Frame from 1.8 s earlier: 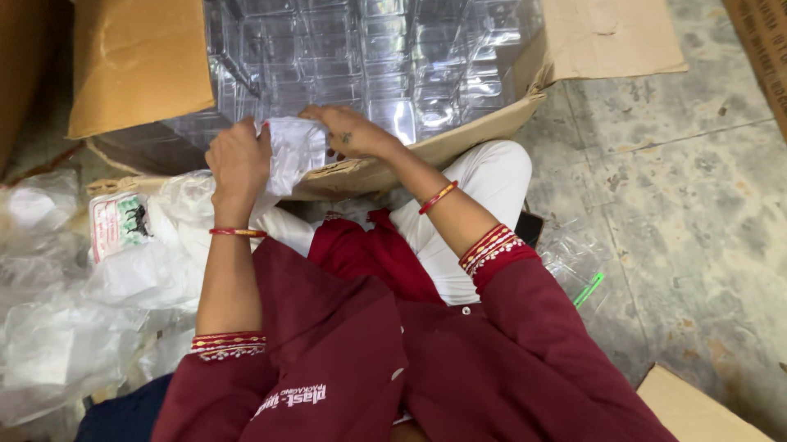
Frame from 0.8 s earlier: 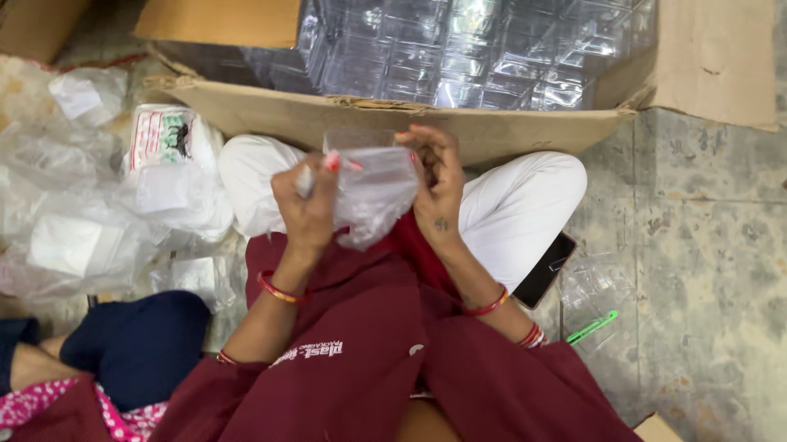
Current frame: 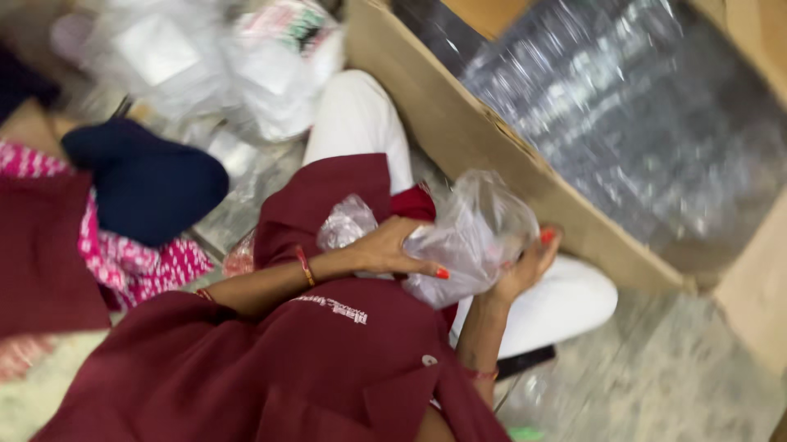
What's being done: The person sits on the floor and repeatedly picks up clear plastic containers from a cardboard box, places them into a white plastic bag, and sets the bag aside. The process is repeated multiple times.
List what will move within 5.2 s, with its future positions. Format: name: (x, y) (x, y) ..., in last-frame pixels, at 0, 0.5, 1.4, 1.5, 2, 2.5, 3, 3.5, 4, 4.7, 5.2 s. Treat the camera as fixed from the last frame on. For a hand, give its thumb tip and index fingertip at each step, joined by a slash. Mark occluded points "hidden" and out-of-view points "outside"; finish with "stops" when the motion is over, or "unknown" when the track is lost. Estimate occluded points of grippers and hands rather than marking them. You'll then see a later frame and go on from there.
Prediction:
translucent white plastic bag: (473, 239) (254, 123) hidden hidden hidden hidden hidden hidden hidden hidden hidden
translucent white plastic bag: hidden hidden (307, 160) (324, 178) (440, 245) (444, 249) (444, 259) (443, 254) (449, 248) (493, 236) (553, 102)
left hand: (438, 274)/(443, 239) (207, 51)/(241, 47) (238, 93)/(267, 85) (283, 126)/(299, 114) (476, 216)/(492, 204) (469, 223)/(464, 228) (469, 238)/(476, 230) (468, 218)/(458, 227) (466, 213)/(479, 207) (489, 173)/(489, 179) unknown
right hand: (546, 241)/(549, 228) (543, 240)/(537, 243) (481, 236)/(478, 232) (479, 232)/(475, 228) (457, 236)/(463, 229) (481, 245)/(472, 253) (490, 253)/(487, 262) (479, 249)/(482, 249) (484, 248)/(488, 248) (588, 247)/(595, 215) (601, 81)/(609, 79)

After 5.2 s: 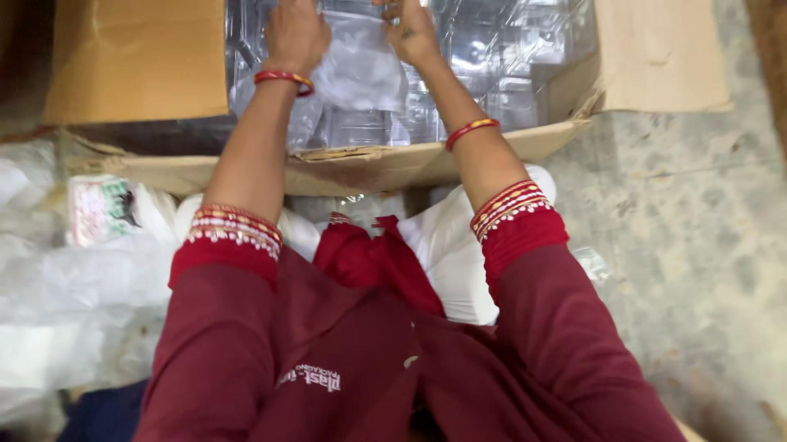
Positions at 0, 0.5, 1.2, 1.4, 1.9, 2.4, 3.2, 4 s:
translucent white plastic bag: (357, 64) (350, 96) (278, 306) (308, 325) (360, 253) (161, 304) (148, 337) (148, 337)
clear plastic container: hidden (354, 51) (255, 259) (297, 291) (362, 227) (159, 295) (145, 334) (145, 334)
translucent white plastic bag: hidden hidden hidden hidden (248, 337) (233, 354) (279, 304) (380, 241)

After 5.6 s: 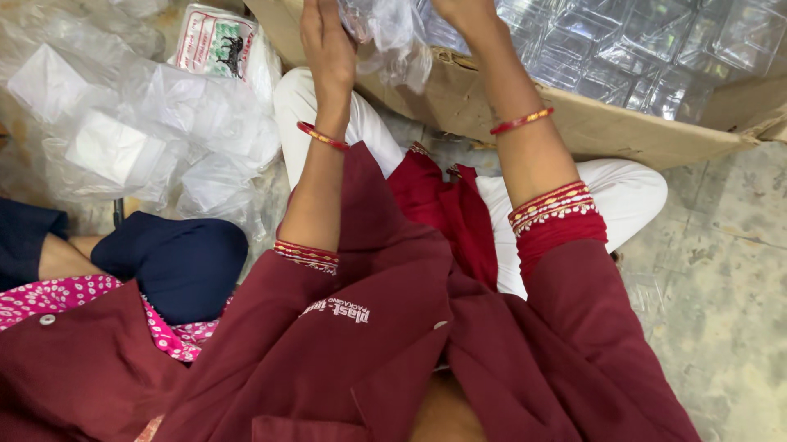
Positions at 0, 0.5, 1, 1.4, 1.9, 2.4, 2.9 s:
translucent white plastic bag: (391, 34) (375, 31) (385, 44) (392, 126) (408, 181) (447, 190) (505, 170)
clear plastic container: hidden (385, 9) (393, 8) (418, 108) (442, 160) (469, 152) (502, 168)
left hand: outside (313, 0)/outside (348, 18)/outside (411, 92)/(429, 78) (430, 142)/(447, 131) (442, 128)/(453, 117) (486, 206)/(487, 194)

